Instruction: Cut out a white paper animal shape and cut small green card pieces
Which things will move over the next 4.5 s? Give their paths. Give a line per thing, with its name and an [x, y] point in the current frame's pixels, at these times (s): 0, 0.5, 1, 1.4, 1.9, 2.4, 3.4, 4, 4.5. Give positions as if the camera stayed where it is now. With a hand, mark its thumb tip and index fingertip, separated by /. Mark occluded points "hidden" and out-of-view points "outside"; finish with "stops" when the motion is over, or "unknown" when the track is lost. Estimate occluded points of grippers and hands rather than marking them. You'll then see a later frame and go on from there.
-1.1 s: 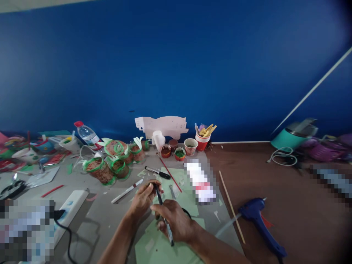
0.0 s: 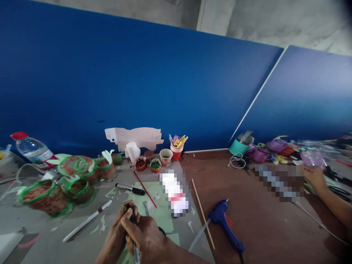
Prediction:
black and clear pen: [134, 238] [133, 238] [137, 228] [143, 215] [176, 170] [177, 171] hidden hidden hidden
left hand: [133, 210]/[135, 208] [135, 210]/[135, 209] [129, 206]/[128, 196] [129, 206]/[127, 198] [121, 203]/[123, 201] [120, 204]/[122, 199] [112, 202]/[111, 196] [114, 201]/[116, 197] [113, 205]/[118, 198]
right hand: [126, 244]/[120, 218] [126, 249]/[118, 219] [127, 233]/[127, 205] [137, 221]/[134, 205] [176, 170]/[171, 167] [179, 168]/[173, 164] [139, 201]/[132, 200] [139, 220]/[131, 222] [130, 230]/[126, 219]

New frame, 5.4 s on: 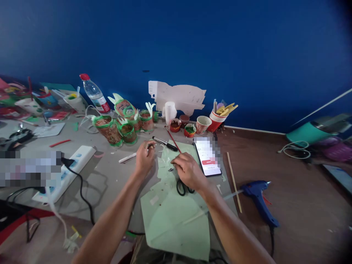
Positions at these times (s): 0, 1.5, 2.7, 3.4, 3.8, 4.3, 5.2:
right hand: [176, 164]/[170, 165] [173, 165]/[168, 163] [164, 162]/[161, 161] [163, 162]/[162, 162] [162, 163]/[162, 164] [171, 165]/[170, 169] [174, 186]/[174, 191]

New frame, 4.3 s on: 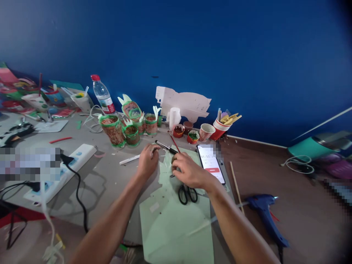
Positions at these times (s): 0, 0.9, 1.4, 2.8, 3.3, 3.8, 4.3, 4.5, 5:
right hand: [175, 170]/[174, 174] [176, 193]/[176, 198] [180, 201]/[171, 204] [162, 166]/[163, 167] [169, 163]/[167, 166] [172, 166]/[169, 169] [171, 191]/[169, 197] [172, 197]/[171, 204] [178, 192]/[173, 197]

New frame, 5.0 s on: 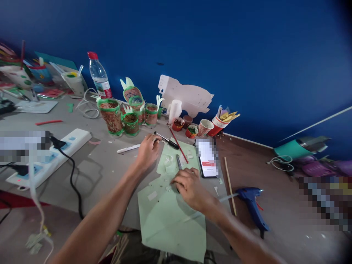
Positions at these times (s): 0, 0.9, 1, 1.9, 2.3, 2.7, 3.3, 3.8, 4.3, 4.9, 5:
thin red paintbrush: [178, 144] [178, 144] [178, 144] [178, 144] [178, 144] [178, 144] [178, 144] [174, 135] [186, 151] [233, 131] [229, 130]
right hand: [176, 182]/[171, 186] [178, 191]/[171, 193] [177, 193]/[170, 193] [184, 172]/[176, 168] [197, 141]/[194, 136] [206, 128]/[203, 125] [208, 122]/[200, 120] [178, 145]/[176, 140] [183, 141]/[173, 138] [229, 121]/[219, 125] [224, 120]/[213, 121]

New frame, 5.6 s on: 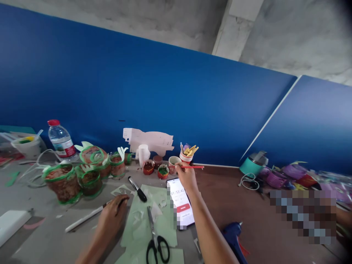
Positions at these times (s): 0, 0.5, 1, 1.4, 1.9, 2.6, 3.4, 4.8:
thin red paintbrush: [186, 166] [190, 165] [190, 164] [189, 163] [188, 163] [190, 162] [190, 162] [195, 161]
right hand: [176, 165]/[174, 166] [183, 160]/[177, 159] [183, 162]/[182, 160] [186, 163]/[183, 161] [186, 163]/[182, 162] [188, 163]/[184, 161] [188, 162]/[184, 161] [192, 160]/[188, 160]

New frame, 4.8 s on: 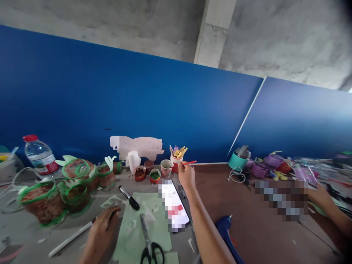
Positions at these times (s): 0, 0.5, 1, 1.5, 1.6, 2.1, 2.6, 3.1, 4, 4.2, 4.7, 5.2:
thin red paintbrush: [184, 163] [183, 164] [181, 166] [175, 167] [170, 169] [170, 170] [169, 170] [167, 171] [167, 171] [167, 172] [174, 167] [175, 166]
right hand: [181, 162]/[178, 163] [182, 163]/[178, 163] [179, 164]/[177, 164] [170, 167]/[166, 167] [167, 170]/[162, 169] [167, 170]/[163, 171] [166, 171]/[164, 172] [165, 172]/[162, 172] [165, 172]/[161, 171] [164, 172]/[160, 172] [170, 167]/[166, 167] [171, 167]/[167, 168]

